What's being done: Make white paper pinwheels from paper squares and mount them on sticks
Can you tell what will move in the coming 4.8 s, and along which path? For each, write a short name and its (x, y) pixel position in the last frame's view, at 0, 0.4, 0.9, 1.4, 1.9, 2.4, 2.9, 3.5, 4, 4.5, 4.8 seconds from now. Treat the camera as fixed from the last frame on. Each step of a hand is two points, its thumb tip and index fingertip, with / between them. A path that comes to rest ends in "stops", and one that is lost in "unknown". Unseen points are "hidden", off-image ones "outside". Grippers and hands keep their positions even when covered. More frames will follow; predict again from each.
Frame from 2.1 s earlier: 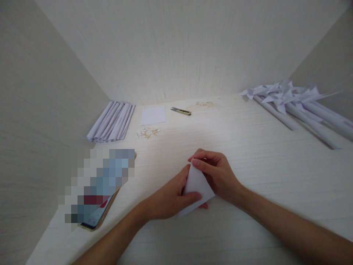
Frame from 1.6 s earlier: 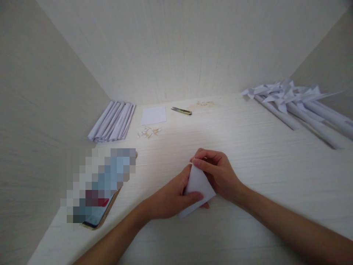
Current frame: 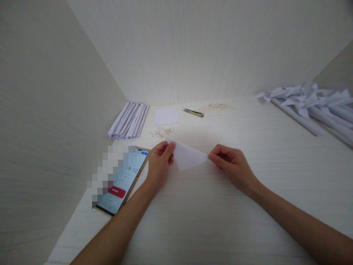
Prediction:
white folded paper triangle: (186, 156) (185, 160) (183, 164) (183, 164) (183, 165) (184, 165) (182, 165) stops
left hand: (175, 143)/(174, 149) (170, 144)/(172, 138) (169, 147)/(172, 148) (170, 145)/(171, 149) (170, 144)/(172, 144) (171, 143)/(172, 147) (160, 137)/(171, 144) (174, 144)/(174, 137) (171, 142)/(174, 141) stops
right hand: (208, 155)/(212, 161) (207, 161)/(213, 167) (205, 166)/(211, 172) stops

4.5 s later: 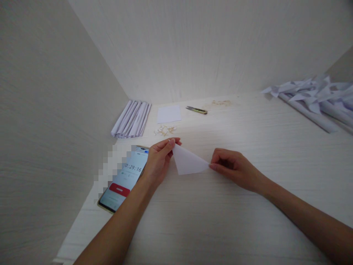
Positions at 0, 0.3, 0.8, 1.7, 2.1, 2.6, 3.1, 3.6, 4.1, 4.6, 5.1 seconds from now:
white folded paper triangle: (188, 161) (187, 161) (187, 162) (189, 155) (196, 155) (206, 156) (207, 156) (206, 157) (202, 156) stops
left hand: (176, 140)/(178, 140) (175, 139)/(177, 141) (176, 140)/(179, 142) (169, 140)/(173, 139) (176, 142)/(180, 141) (185, 145)/(187, 144) (185, 144)/(189, 140) (184, 144)/(193, 144) (183, 143)/(191, 144) stops
right hand: (210, 165)/(218, 171) (210, 165)/(217, 171) (211, 165)/(219, 170) (215, 148)/(203, 145) (215, 147)/(208, 147) (220, 143)/(211, 140) (226, 137)/(210, 139) (224, 138)/(211, 140) (219, 140)/(211, 144) stops

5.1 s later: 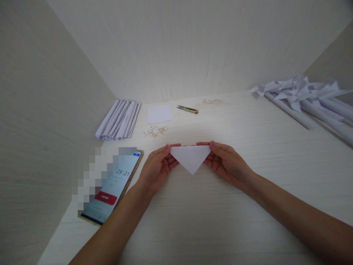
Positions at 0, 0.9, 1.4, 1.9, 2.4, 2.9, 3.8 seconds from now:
white folded paper triangle: (191, 158) (195, 160) (197, 158) (198, 173) (208, 158) (202, 163) (176, 160)
left hand: (170, 145)/(180, 145) (174, 145)/(184, 148) (180, 151)/(183, 154) (195, 164)/(198, 170) (182, 157)/(183, 162) (188, 158)/(189, 160) (164, 143)/(162, 150)
right hand: (207, 142)/(199, 145) (209, 141)/(200, 146) (212, 143)/(205, 153) (198, 160)/(198, 161) (215, 145)/(214, 147) (205, 153)/(206, 153) (199, 163)/(200, 167)

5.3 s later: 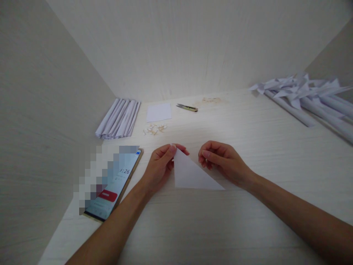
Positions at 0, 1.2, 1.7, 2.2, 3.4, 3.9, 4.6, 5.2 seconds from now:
white folded paper triangle: (191, 174) (190, 171) (190, 162) (188, 161) (162, 136) (161, 135) (159, 137) (181, 142)
small metal thread snips: (188, 107) (188, 107) (188, 107) (188, 107) (184, 106) (183, 107) (212, 115) (207, 144)
left hand: (177, 145)/(184, 149) (177, 145)/(184, 147) (173, 143)/(184, 142) (175, 143)/(185, 143) (171, 142)/(167, 143) (169, 142)/(166, 145) (169, 143)/(165, 140) (186, 152)/(184, 150)
right hand: (202, 152)/(203, 158) (200, 155)/(204, 159) (199, 157)/(200, 155) (196, 162)/(196, 155) (183, 108)/(188, 104) (181, 108)/(186, 107) (214, 112)/(207, 120) (209, 148)/(197, 152)

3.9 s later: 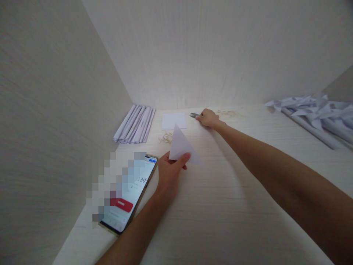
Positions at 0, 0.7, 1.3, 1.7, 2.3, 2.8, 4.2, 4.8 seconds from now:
white folded paper triangle: (181, 146) (181, 148) (203, 154) (197, 150) (202, 153) (202, 154) (202, 154) (204, 152)
small metal thread snips: (199, 117) (246, 134) (242, 163) (232, 171) (231, 174) stops
left hand: (190, 153)/(185, 156) (190, 155)/(186, 151) (208, 166)/(205, 163) (204, 161)/(206, 167) (209, 165)/(212, 166) (209, 165)/(212, 167) (209, 165)/(212, 168) (207, 163)/(207, 162)
right hand: (196, 118)/(200, 117) (241, 128)/(232, 135) (236, 165)/(220, 167) (228, 171)/(222, 184) (226, 173)/(232, 192) stops

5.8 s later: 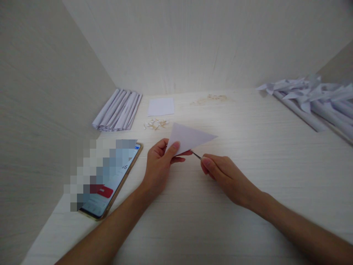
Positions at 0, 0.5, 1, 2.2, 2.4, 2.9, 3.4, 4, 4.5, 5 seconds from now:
white folded paper triangle: (186, 138) (186, 138) (187, 138) (192, 145) (196, 150) (199, 153) (202, 161) (190, 145) (184, 141) (186, 142)
small metal thread snips: (200, 157) (199, 157) (199, 158) (228, 139) (230, 138) (228, 138) (229, 137) (215, 146) stops
left hand: (181, 142)/(182, 143) (180, 142)/(182, 144) (181, 143)/(182, 144) (192, 152)/(185, 151) (197, 157)/(192, 156) (192, 150)/(196, 150) (205, 170)/(199, 150) (192, 152)/(189, 146) (187, 147)/(184, 142) (189, 148)/(186, 143)
right hand: (201, 158)/(209, 176) (202, 158)/(209, 176) (201, 158)/(210, 176) (220, 135)/(222, 148) (216, 139)/(222, 149) (216, 141)/(220, 148) (216, 143)/(215, 142) (201, 154)/(205, 161) stops

